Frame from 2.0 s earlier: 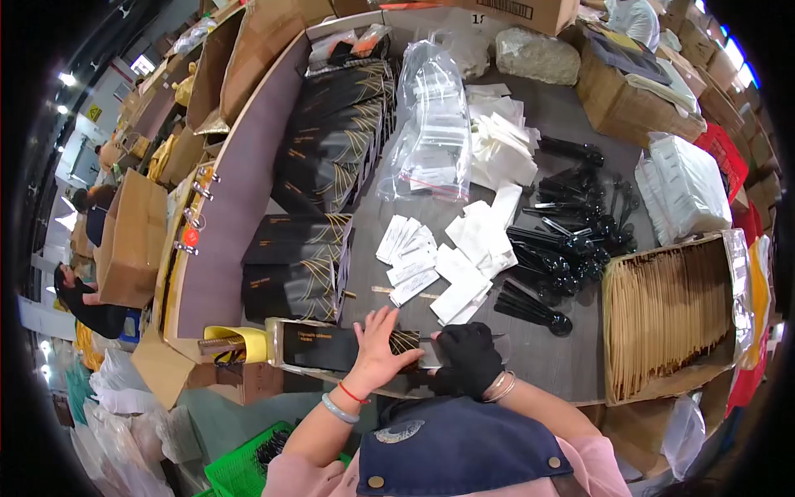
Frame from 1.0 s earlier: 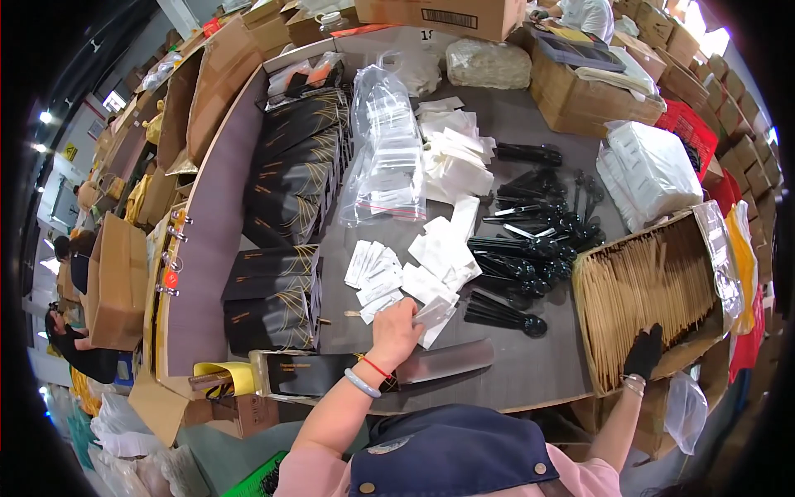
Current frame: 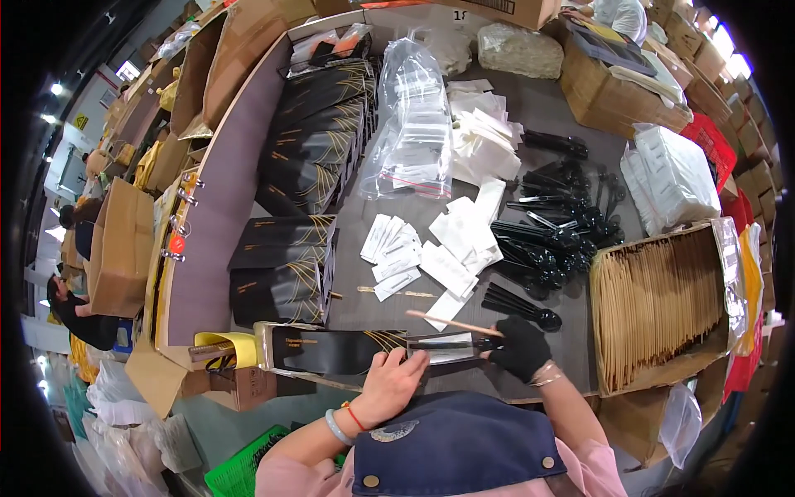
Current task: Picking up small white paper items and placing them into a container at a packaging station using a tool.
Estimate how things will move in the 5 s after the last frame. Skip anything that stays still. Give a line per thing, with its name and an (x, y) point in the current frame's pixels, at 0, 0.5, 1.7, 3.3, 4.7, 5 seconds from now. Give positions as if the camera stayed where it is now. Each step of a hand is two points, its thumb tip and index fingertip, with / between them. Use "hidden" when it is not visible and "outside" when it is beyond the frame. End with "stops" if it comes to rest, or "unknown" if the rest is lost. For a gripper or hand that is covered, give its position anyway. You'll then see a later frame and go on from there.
metal scoop tool: (466, 349) (466, 349) (469, 349) (460, 346) (460, 346) (496, 333)
black and gold paper sleeve: (340, 350) (358, 349) (284, 235) stops
black and gold paper sleeve: hidden hidden (337, 350) (328, 349) (358, 349) (361, 345)
small white packet: (397, 283) (397, 283) (397, 283) (449, 278) hidden hidden
wooden chopsticks: (456, 324) (443, 351) hidden hidden hidden hidden
wooden chopsticks: hidden hidden hidden (634, 308) (453, 350) hidden
black plastic spoon: (457, 344) (441, 339) hidden hidden hidden hidden
black plastic spoon: hidden hidden hidden (517, 312) (442, 339) hidden
left hand: (414, 386)/(424, 360) (429, 371)/(432, 331) (414, 354)/(379, 315) (433, 297)/(433, 283) (425, 372)/(428, 332) (428, 358)/(450, 331)
right hand: (484, 358)/(499, 335) (461, 359)/(457, 350) (489, 368)/(498, 331) (622, 335)/(630, 324) (480, 354)/(475, 342) (453, 363)/(462, 336)

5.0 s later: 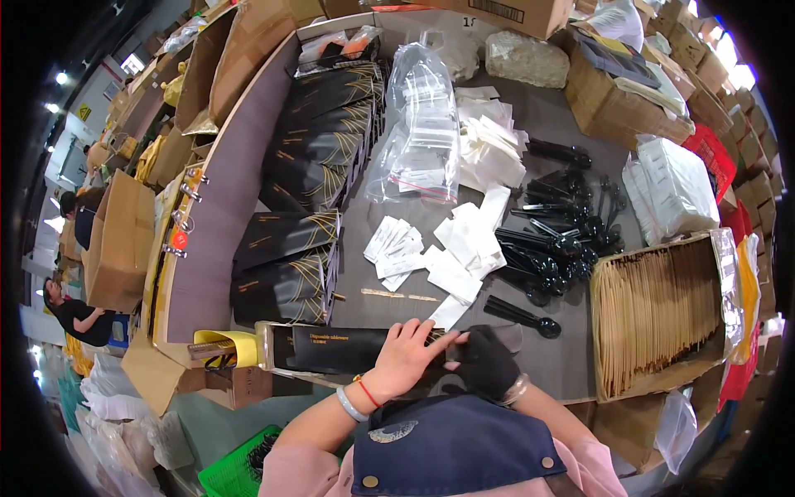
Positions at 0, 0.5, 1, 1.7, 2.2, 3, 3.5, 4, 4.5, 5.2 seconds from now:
metal scoop tool: (499, 338) (486, 336) (469, 354) (469, 352) (469, 352) (469, 352) (469, 352) (469, 352) (476, 357) (467, 354)
black and gold paper sleeve: (363, 349) (275, 283) (278, 283) (278, 283) (278, 283) (278, 283) (278, 283) (278, 283) (278, 283) hidden
black and gold paper sleeve: hidden (342, 355) (335, 353) (340, 354) (340, 354) (349, 356) (338, 356) (356, 354) (362, 357) (285, 232)
small white packet: hidden (399, 266) (399, 266) (401, 267) (450, 279) (451, 354) (445, 358) hidden hidden hidden
folded white napkin: (453, 276) (453, 276) (453, 276) (453, 276) (455, 283) (458, 350) (450, 356) hidden hidden hidden
wooden chopsticks: hidden hidden hidden hidden hidden (532, 291) (455, 341) (453, 354) hidden hidden
black plastic spoon: hidden hidden hidden (518, 319) (518, 319) (518, 320) (461, 352) (449, 344) hidden hidden
left hand: (428, 362)/(451, 336) (343, 308)/(343, 298) (415, 359)/(383, 323) (394, 271)/(392, 266) (436, 291)/(439, 279) (424, 386)/(435, 365) (413, 390)/(421, 360) (422, 377)/(424, 337) (422, 368)/(440, 355) (413, 357)/(381, 322)
right hand: (454, 367)/(463, 341) (494, 362)/(514, 329) (488, 377)/(497, 340) (627, 344)/(639, 338) (633, 352)/(637, 348) (543, 336)/(557, 322) (497, 360)/(499, 340) (485, 354)/(482, 348) (467, 370)/(471, 339) (486, 376)/(496, 338)

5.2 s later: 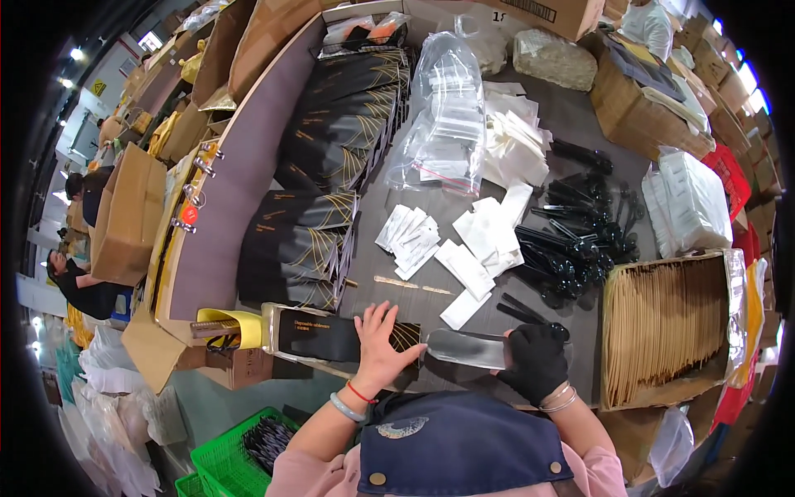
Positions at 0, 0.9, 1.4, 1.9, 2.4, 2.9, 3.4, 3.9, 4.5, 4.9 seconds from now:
metal scoop tool: (487, 352) (490, 350) (490, 350) (490, 350) (490, 350) (490, 350) (511, 343) (507, 331) (483, 346) (468, 355)
black and gold paper sleeve: (348, 339) (378, 349) (378, 349) (371, 344) (352, 341) (352, 342) (374, 343) (297, 224) (294, 230) (294, 230)
small white packet: (414, 252) (461, 261) (469, 278) (467, 349) (452, 353) (438, 360) hidden hidden hidden hidden
folded white napkin: (465, 268) (471, 271) (473, 274) (471, 346) (457, 351) (443, 363) hidden hidden hidden hidden
wooden chopsticks: hidden hidden (639, 330) (555, 302) (473, 336) (444, 355) hidden hidden hidden hidden
black plastic spoon: (528, 321) (528, 321) (528, 321) (530, 320) (466, 345) (448, 344) hidden hidden hidden hidden
left hand: (423, 349)/(395, 310) (441, 259)/(445, 255) (449, 276)/(456, 269) (447, 357)/(455, 338) (418, 378)/(431, 350) (416, 372)/(424, 334) (440, 364)/(459, 329) (354, 286)/(356, 269) (428, 351)/(398, 307) (427, 351)/(398, 305)
right hand: (496, 374)/(509, 337) (635, 363)/(644, 360) (628, 354)/(641, 347) (555, 346)/(571, 334) (503, 359)/(502, 338) (471, 362)/(462, 350) (454, 364)/(461, 348) (505, 357)/(525, 323) unknown

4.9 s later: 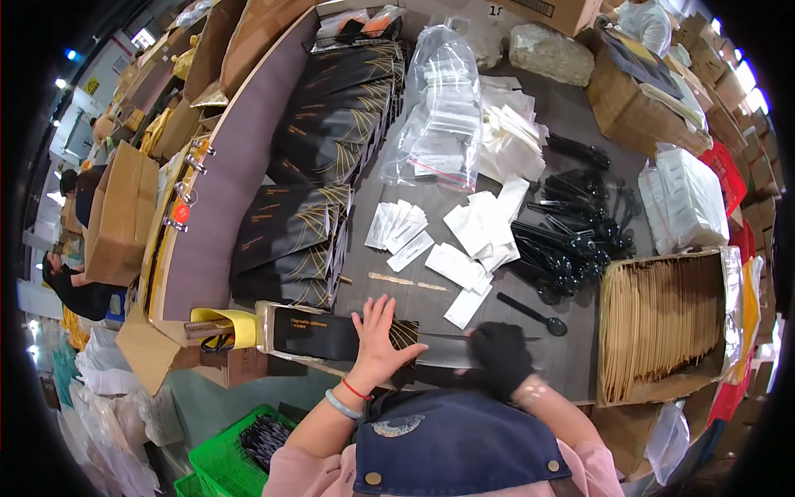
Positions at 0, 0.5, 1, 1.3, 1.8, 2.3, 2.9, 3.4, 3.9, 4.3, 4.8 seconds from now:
metal scoop tool: (462, 352) (478, 348) (478, 348) (478, 348) (478, 348) (478, 348) (478, 348) (510, 346) (504, 339) (480, 355) (489, 349)
black and gold paper sleeve: (344, 338) (355, 346) (355, 346) (355, 346) (349, 343) (343, 340) (366, 341) (373, 336) (287, 239) stops
small white packet: (410, 251) (409, 247) (449, 266) (465, 304) (454, 349) (445, 349) hidden hidden hidden hidden hidden
folded white napkin: (456, 266) (456, 266) (461, 272) (471, 303) (459, 347) (450, 347) hidden hidden hidden hidden hidden
wooden chopsticks: hidden hidden hidden (615, 317) (505, 308) (494, 334) (472, 351) hidden hidden hidden hidden
black plastic spoon: (532, 313) (532, 313) (532, 313) (532, 313) (521, 325) (464, 342) (457, 338) hidden hidden hidden hidden
left hand: (422, 348)/(392, 303) (397, 263)/(396, 255) (434, 276)/(439, 257) (449, 319)/(443, 302) (426, 376)/(438, 355) (413, 373)/(427, 349) (435, 366)/(447, 327) (442, 353)/(460, 327) (370, 302)/(364, 279) (420, 345)/(386, 303) (404, 257)/(390, 236)
right hand: (458, 373)/(467, 337) (619, 343)/(632, 337) (629, 357)/(635, 352) (607, 343)/(618, 330) (525, 333)/(533, 330) (519, 348)/(516, 335) (486, 353)/(487, 348) (452, 360)/(467, 336) (496, 359)/(517, 326) (481, 371)/(494, 333) (512, 335)/(528, 310)

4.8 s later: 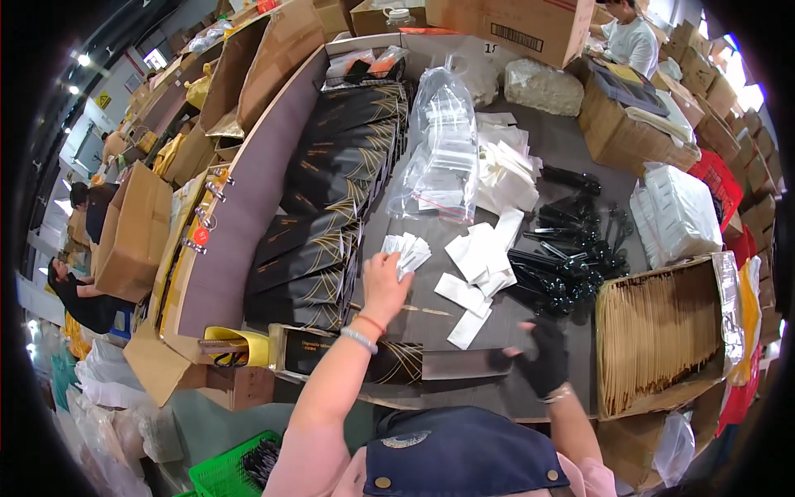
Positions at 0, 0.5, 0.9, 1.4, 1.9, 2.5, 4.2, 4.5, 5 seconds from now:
metal scoop tool: (465, 364) (465, 364) (465, 364) (465, 364) (465, 364) (465, 364) (444, 363) (480, 362) (480, 362)
black and gold paper sleeve: (366, 360) (366, 360) (366, 360) (374, 355) (359, 353) (372, 357) (301, 262) stops
black and gold paper sleeve: hidden hidden hidden hidden hidden hidden (345, 354) (364, 359) (364, 359)
small white packet: (410, 260) (458, 291) (461, 295) (465, 364) (458, 365) hidden hidden hidden hidden
small white packet: hidden hidden hidden hidden hidden hidden (402, 275) (407, 274) (465, 298)
folded white napkin: (462, 294) (465, 296) (466, 300) (469, 363) (463, 363) hidden hidden hidden hidden
wooden chopsticks: hidden hidden (643, 321) (521, 278) (505, 327) (457, 367) hidden hidden hidden
black plastic spoon: hidden hidden hidden (535, 302) (473, 363) (449, 358) hidden hidden hidden
left hand: (411, 285)/(397, 265) (444, 295)/(445, 284) (447, 305)/(449, 287) (449, 369)/(457, 352) (430, 397)/(443, 373) (432, 386)/(437, 349) (421, 340)/(402, 308) (398, 282)/(395, 280) (452, 313)/(455, 293)
right hand: (513, 354)/(527, 330) (629, 368)/(635, 365) (630, 358)/(638, 349) (554, 295)/(558, 292) (515, 360)/(516, 362) (473, 374)/(465, 362) (448, 378)/(451, 347) (624, 360)/(634, 356) (624, 374)/(630, 370)

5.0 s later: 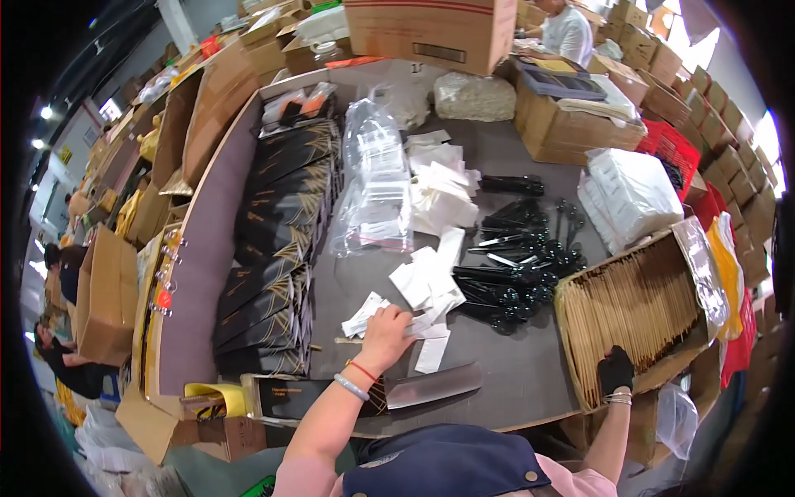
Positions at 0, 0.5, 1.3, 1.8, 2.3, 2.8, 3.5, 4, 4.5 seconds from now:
metal scoop tool: (431, 385) (431, 385) (431, 385) (431, 385) (431, 385) (469, 377) (460, 377) (433, 392) (434, 391)
black and gold paper sleeve: (308, 399) (308, 399) (308, 399) (320, 398) (337, 396) (343, 394) (255, 299) stops
small white packet: (421, 323) (423, 329) (435, 387) (426, 393) hidden hidden hidden hidden hidden
folded white napkin: (429, 328) (433, 331) (440, 385) (430, 390) hidden hidden hidden hidden hidden
wooden chopsticks: hidden hidden (493, 304) (435, 358) (421, 392) hidden hidden hidden hidden
black plastic spoon: hidden hidden (494, 318) (427, 380) (417, 381) hidden hidden hidden hidden
left hand: (411, 339)/(411, 320) (413, 342)/(414, 328) (420, 390)/(422, 373) (401, 425)/(406, 401) (407, 413)/(405, 378) (412, 404)/(417, 371) (369, 379)/(346, 350) (393, 396)/(358, 362) (364, 331)/(360, 318)
right hand: (604, 362)/(609, 357) (600, 363)/(606, 358) (518, 321)/(530, 313) (465, 376)/(467, 369) (441, 401)/(430, 389) (424, 398)/(421, 387) (470, 397)/(478, 362) (432, 414)/(438, 380) (588, 352)/(598, 344)

